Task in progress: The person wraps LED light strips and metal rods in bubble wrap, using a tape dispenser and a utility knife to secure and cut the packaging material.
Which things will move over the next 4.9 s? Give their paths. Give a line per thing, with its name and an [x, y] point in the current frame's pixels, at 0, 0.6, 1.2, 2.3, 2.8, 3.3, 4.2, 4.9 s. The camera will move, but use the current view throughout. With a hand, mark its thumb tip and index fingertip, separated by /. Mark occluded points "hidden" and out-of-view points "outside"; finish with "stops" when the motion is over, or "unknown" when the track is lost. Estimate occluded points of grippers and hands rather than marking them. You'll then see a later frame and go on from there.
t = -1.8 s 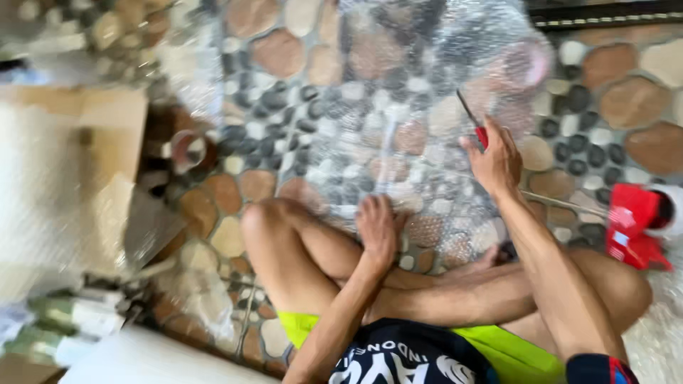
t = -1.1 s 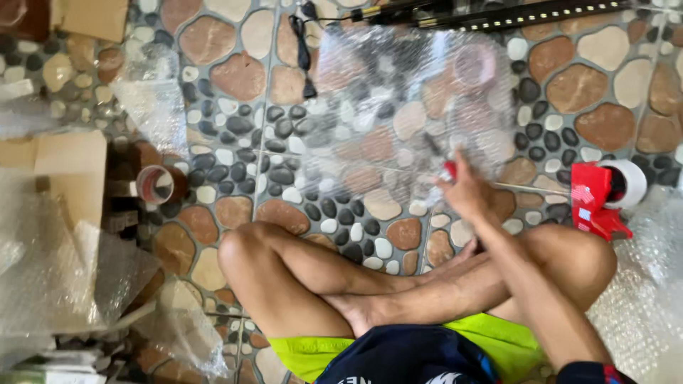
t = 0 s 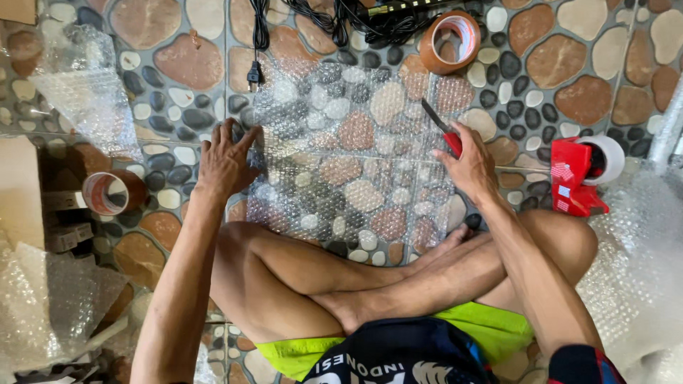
red utility knife: [450, 139] [286, 155] [525, 180] [447, 151] [519, 138] [528, 147] stops
black LED light tube with cord: hidden hidden hidden outside outside outside outside [398, 183]
rectangular bubble wrap sheet: [352, 158] [351, 154] [351, 154] [395, 153] [374, 171] [364, 168] stops
left hand: [256, 179]/[257, 137] [252, 177]/[256, 133] [242, 166]/[253, 125] unknown
right hand: [434, 158]/[449, 127] [302, 163]/[303, 165] [535, 173]/[550, 195] [434, 169]/[452, 133] [507, 148]/[523, 142] outside outside [435, 189]/[423, 164]

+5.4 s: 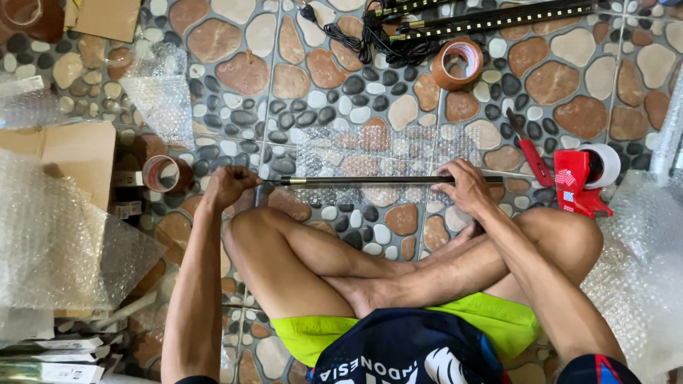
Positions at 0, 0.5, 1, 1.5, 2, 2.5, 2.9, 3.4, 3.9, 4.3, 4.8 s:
red tape dispenser: [582, 180] [582, 180] [582, 180] [582, 180] [582, 180] [582, 180] [582, 180] [582, 180] [582, 180] [577, 176] [525, 182]
black LED light tube with cord: [390, 180] [388, 182] [369, 182] [359, 180] [263, 205] [241, 205] stops
triangular bubble wrap scrap: [160, 98] [160, 98] [160, 98] [160, 98] [156, 75] [415, 180] [463, 180] [432, 148] stops
left hand: [266, 184]/[262, 183] [318, 190]/[316, 166] [369, 191]/[366, 182] [310, 149]/[295, 143] [165, 110]/[155, 106] [374, 174]/[383, 178] [430, 154]/[422, 123] [438, 167]/[429, 126] [452, 189]/[446, 147] [445, 188]/[445, 150] [440, 185]/[424, 141]
right hand: [434, 191]/[436, 177] [425, 193]/[430, 180] [413, 192]/[414, 181] [403, 191]/[399, 181] [316, 200]/[311, 192] [412, 183]/[430, 151] [477, 190]/[496, 183] [474, 165]/[497, 155] [496, 165]/[520, 158] [561, 203]/[592, 196] [527, 227]/[551, 204]

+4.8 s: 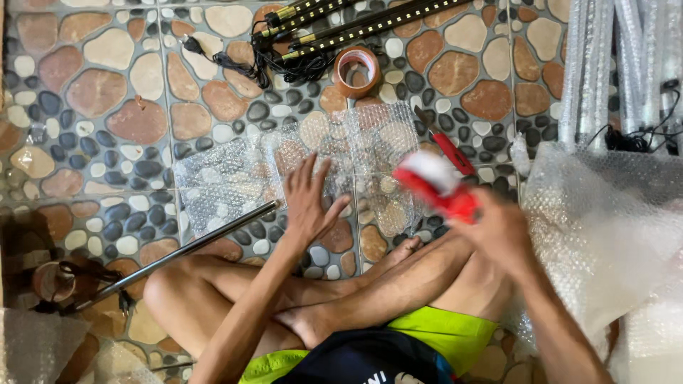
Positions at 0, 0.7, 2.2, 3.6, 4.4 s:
red utility knife: [447, 147] [447, 147] [447, 147] [439, 145] [499, 174]
red tape dispenser: [435, 187] [298, 240] [288, 243] stops
left hand: [357, 206]/[334, 164] [282, 249]/[286, 243] [350, 132]/[350, 110] [371, 206]/[368, 151] [369, 209]/[370, 151]
right hand: [446, 231]/[465, 202] [330, 251]/[336, 247] [350, 195]/[366, 195] [439, 162]/[436, 147] [494, 186]/[480, 175]

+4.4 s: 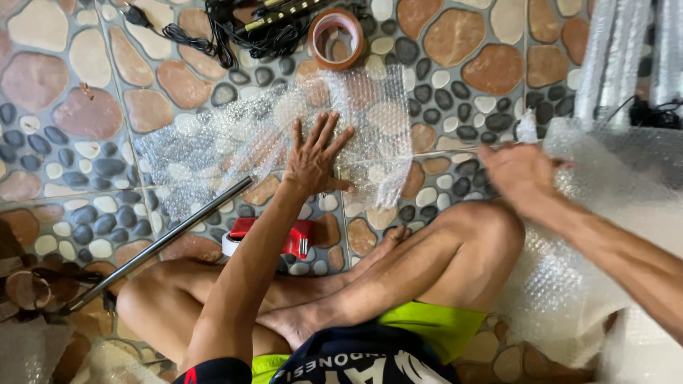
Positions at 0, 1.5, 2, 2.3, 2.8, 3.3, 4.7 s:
red utility knife: [502, 156] [634, 184] [482, 116] [507, 129] stops
black LED light tube with cord: [160, 244] [160, 244] [166, 240] [153, 229] [191, 206] [309, 174] [317, 174]
rectangular bubble wrap sheet: [269, 142] [269, 142] [269, 142] [299, 145] [285, 164] [285, 164] [298, 159]
triangular bubble wrap scrap: [352, 128] [352, 128] [352, 128] [362, 140] [364, 142] [364, 142] [373, 133]
left hand: [356, 197]/[355, 133] [393, 161]/[398, 123] [197, 233]/[183, 211] [149, 250]/[152, 237] [211, 215]/[209, 204] [193, 220]/[190, 203] [311, 179]/[308, 171]
right hand: [495, 170]/[480, 156] [596, 156]/[621, 185] [463, 125]/[487, 114] [355, 187]/[371, 157] [282, 217]/[273, 202] [350, 176]/[349, 162] [350, 166]/[340, 159]

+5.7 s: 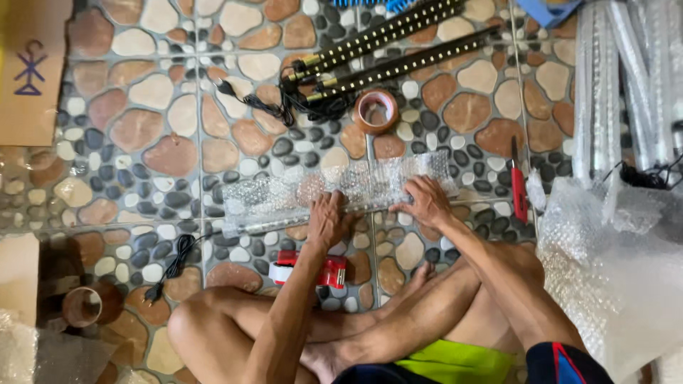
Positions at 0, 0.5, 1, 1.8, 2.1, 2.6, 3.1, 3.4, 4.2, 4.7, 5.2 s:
red tape dispenser: [309, 270] [309, 270] [309, 270] [307, 277] [338, 225] [330, 230] stops
black LED light tube with cord: [341, 211] [341, 195] [320, 200] [267, 325] [277, 327] [297, 314] [314, 328] [303, 321] [296, 314] [311, 323] [285, 283]
rectangular bubble wrap sheet: [339, 196] [341, 186] [322, 197] [261, 334] [271, 336] [292, 321] [308, 337] [298, 329] [290, 321] [305, 330] [278, 288]
left hand: [361, 222]/[344, 212] [356, 198]/[340, 193] [321, 222]/[315, 206] [285, 341]/[280, 356] [292, 341]/[294, 346] [308, 330]/[301, 329] [331, 365]/[330, 356] [320, 348]/[313, 357] [314, 330]/[309, 341] [325, 359]/[320, 369] [312, 279]/[309, 283]
right hand: [389, 214]/[408, 199] [367, 210]/[373, 183] [354, 217]/[350, 193] [336, 290]/[328, 263] [357, 248]/[372, 226] [381, 243]/[392, 246] [317, 285]/[328, 268] [332, 260]/[343, 232] [376, 244]/[384, 246] [323, 246]/[332, 226] [369, 243]/[373, 238]

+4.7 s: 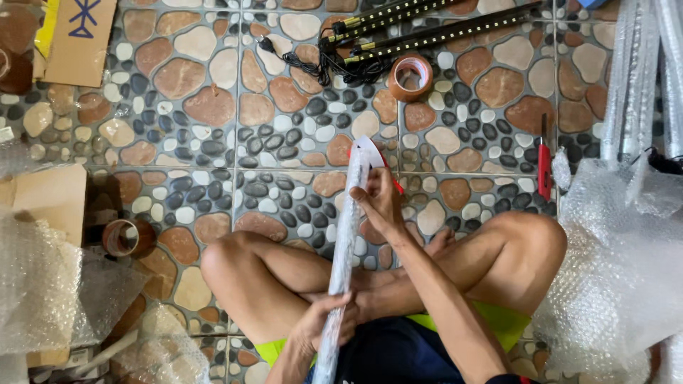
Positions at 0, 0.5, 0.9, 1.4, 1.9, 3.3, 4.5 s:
black LED light tube with cord: [341, 267] [317, 231] [319, 201] [292, 193] [310, 164] [292, 131] hidden
rectangular bubble wrap sheet: [341, 265] [317, 229] [319, 199] [292, 191] [310, 162] [292, 129] hidden
left hand: [351, 302]/[346, 310] [344, 227]/[338, 234] [342, 206]/[338, 216] [296, 197]/[307, 218] [322, 139]/[319, 162] [315, 133]/[323, 155] [225, 215]/[218, 216]
right hand: [360, 193]/[367, 180] [397, 204]/[401, 201] [347, 247]/[352, 244] [337, 228]/[340, 218] [396, 192]/[398, 190] [340, 268]/[354, 266] [533, 190]/[528, 193]

